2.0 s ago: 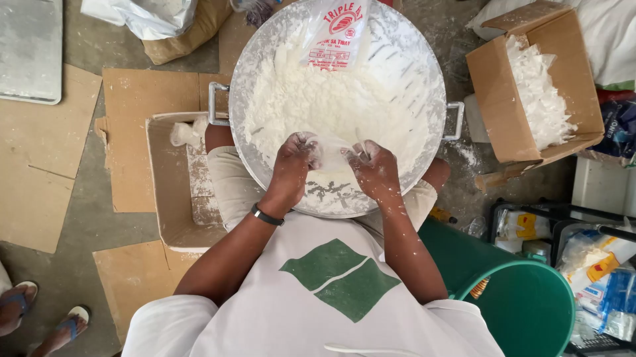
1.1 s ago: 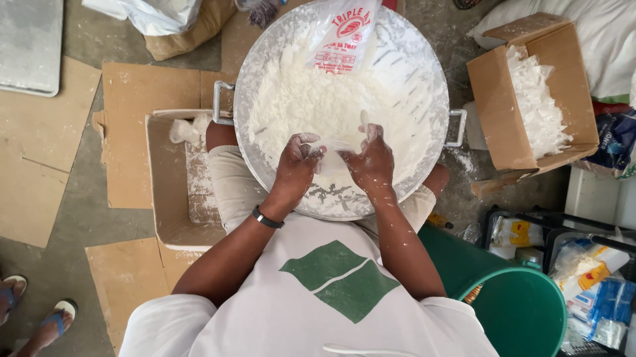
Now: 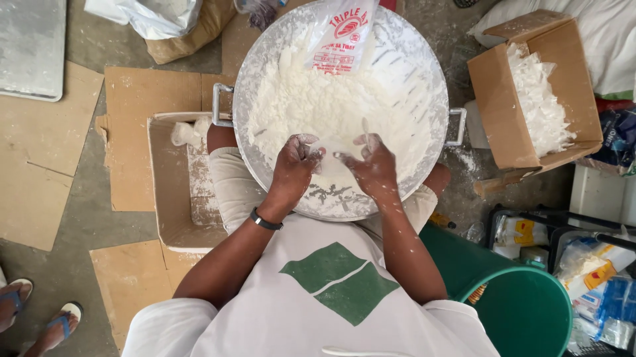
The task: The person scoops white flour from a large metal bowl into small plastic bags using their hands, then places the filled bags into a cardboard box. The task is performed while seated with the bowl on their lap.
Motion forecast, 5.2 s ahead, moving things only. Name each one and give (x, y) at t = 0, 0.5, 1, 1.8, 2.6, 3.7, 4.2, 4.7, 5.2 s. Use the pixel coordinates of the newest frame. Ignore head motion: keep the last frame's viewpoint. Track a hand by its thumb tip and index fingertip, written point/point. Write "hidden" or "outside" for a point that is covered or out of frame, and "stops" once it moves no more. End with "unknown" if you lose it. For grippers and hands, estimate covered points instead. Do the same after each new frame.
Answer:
small white plastic spoon: (366, 131) (369, 142) (371, 143) (350, 112) hidden (336, 101) (360, 139) (330, 100) (329, 98)
left hand: (317, 150)/(313, 143) (319, 144)/(320, 145) (323, 143)/(321, 145) (317, 147)/(312, 153) (317, 144)/(317, 154) (312, 155)/(312, 160) (313, 152)/(314, 156) (312, 161)/(313, 162) (312, 160)/(315, 162)
right hand: (344, 156)/(355, 144) (354, 154)/(351, 154) (355, 150)/(356, 147) (350, 115)/(349, 120) (358, 150)/(362, 150) (342, 107)/(340, 105) (372, 144)/(372, 141) (334, 106)/(333, 106) (339, 105)/(338, 104)

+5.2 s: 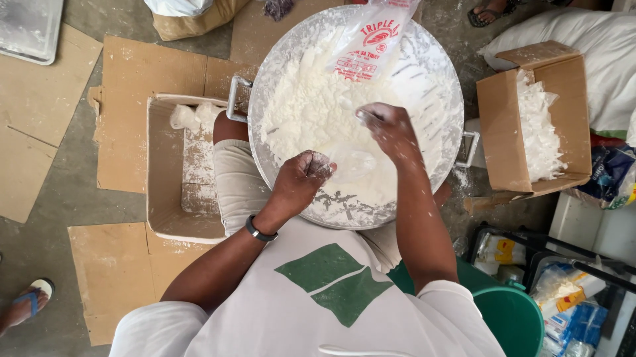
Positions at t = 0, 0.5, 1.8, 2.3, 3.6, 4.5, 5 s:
small clear plastic bag: (351, 165) (353, 168) (349, 167) (359, 165) hidden (146, 93) (192, 138)
small white plastic spoon: (350, 107) (377, 143) (394, 161) (395, 185) (385, 181) (369, 159) (372, 158)
left hand: (326, 169)/(328, 171) (329, 168)/(330, 171) (317, 174)/(323, 168) (371, 168)/(374, 155) unknown
right hand: (359, 116)/(357, 115) (386, 146)/(385, 145) (402, 169)/(405, 169) (400, 192)/(401, 192) (389, 186)/(389, 185) (373, 161)/(376, 162) (375, 162)/(382, 164)

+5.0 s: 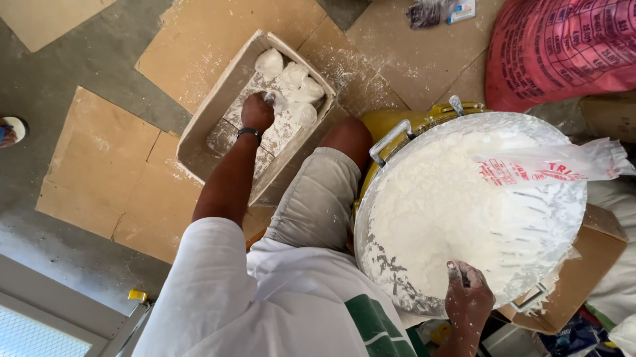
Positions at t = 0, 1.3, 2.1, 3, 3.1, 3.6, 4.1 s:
small clear plastic bag: hidden hidden hidden hidden hidden (624, 136) outside
small white plastic spoon: (449, 255) (454, 254) (444, 245) (470, 284) (468, 282) (476, 282) (476, 280)
left hand: (271, 99)/(269, 106) (279, 88)/(273, 92) (250, 100)/(252, 101) outside/(629, 126) outside/(624, 133) outside/(623, 115) outside
right hand: (455, 265)/(453, 265) (456, 263)/(454, 264) (448, 253)/(447, 252) (477, 296)/(464, 280) (475, 294)/(465, 278) stops

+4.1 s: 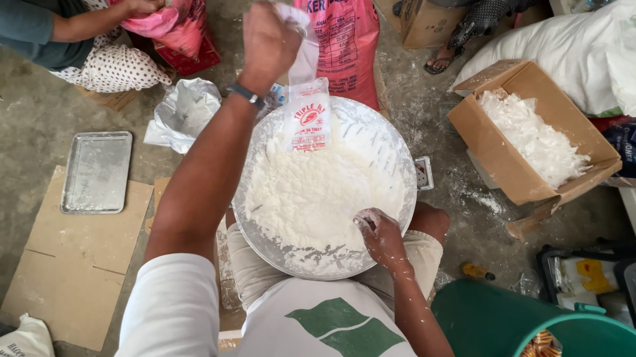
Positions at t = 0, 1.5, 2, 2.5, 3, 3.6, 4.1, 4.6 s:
small clear plastic bag: (303, 48) (308, 202) (306, 229) (304, 219) (308, 220) (315, 221) (317, 212) (316, 217)
small white plastic spoon: (355, 215) (390, 188) (387, 205) (377, 206) (371, 199) (350, 190) (361, 192) (347, 193)
left hand: (289, 39)/(289, 36) (239, 200)/(234, 173) (247, 229)/(246, 211) (247, 211)/(240, 198) (267, 214)/(253, 199) (312, 223)/(301, 209) (302, 214)/(307, 210) (295, 205)/(297, 203)
right hand: (359, 220)/(357, 218) (364, 208)/(385, 203) (357, 225)/(379, 219) (349, 220)/(372, 220) (344, 212)/(368, 213) (320, 207)/(343, 213) (342, 197)/(356, 204) (324, 210)/(339, 210)

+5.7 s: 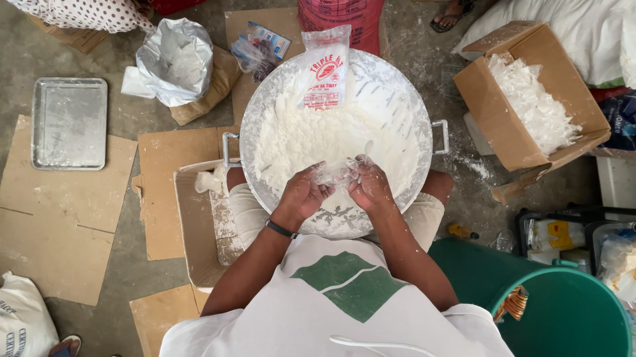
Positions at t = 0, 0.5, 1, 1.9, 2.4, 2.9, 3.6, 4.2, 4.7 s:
small white plastic spoon: (367, 150) (356, 156) (357, 161) (352, 161) (353, 165) (365, 152) (372, 152) (354, 165) (357, 160)
left hand: (321, 164)/(327, 168) (332, 178)/(323, 168) (321, 157)/(312, 168) (318, 168)/(319, 162) (320, 151)/(312, 150) (320, 166)/(316, 154) (334, 180)/(338, 172) (319, 170)/(314, 169) (314, 172)/(308, 164)
right hand: (353, 163)/(360, 165) (338, 176)/(351, 171) (340, 171)/(349, 177) (335, 178)/(346, 178) (336, 178)/(344, 179) (336, 159)/(347, 169) (351, 156)/(360, 165) (336, 178)/(347, 181) (338, 173)/(351, 178)

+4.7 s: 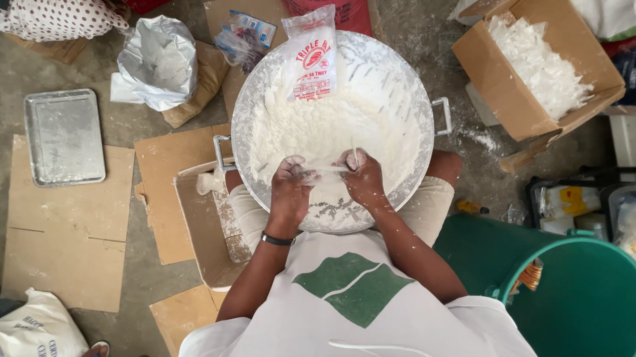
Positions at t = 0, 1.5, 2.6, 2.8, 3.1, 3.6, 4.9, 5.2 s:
left hand: (311, 169)/(304, 160) (323, 189)/(323, 174) (312, 185)/(319, 181) (312, 182)/(317, 176) (304, 176)/(306, 170) (310, 181)/(308, 168) (308, 177)/(312, 171) (300, 177)/(301, 171)
right hand: (336, 167)/(350, 171) (349, 173)/(352, 170) (335, 174)/(345, 173) (336, 169)/(348, 171) (342, 166)/(355, 166) (337, 173)/(341, 165) (335, 179)/(343, 170) (339, 171)/(351, 168)

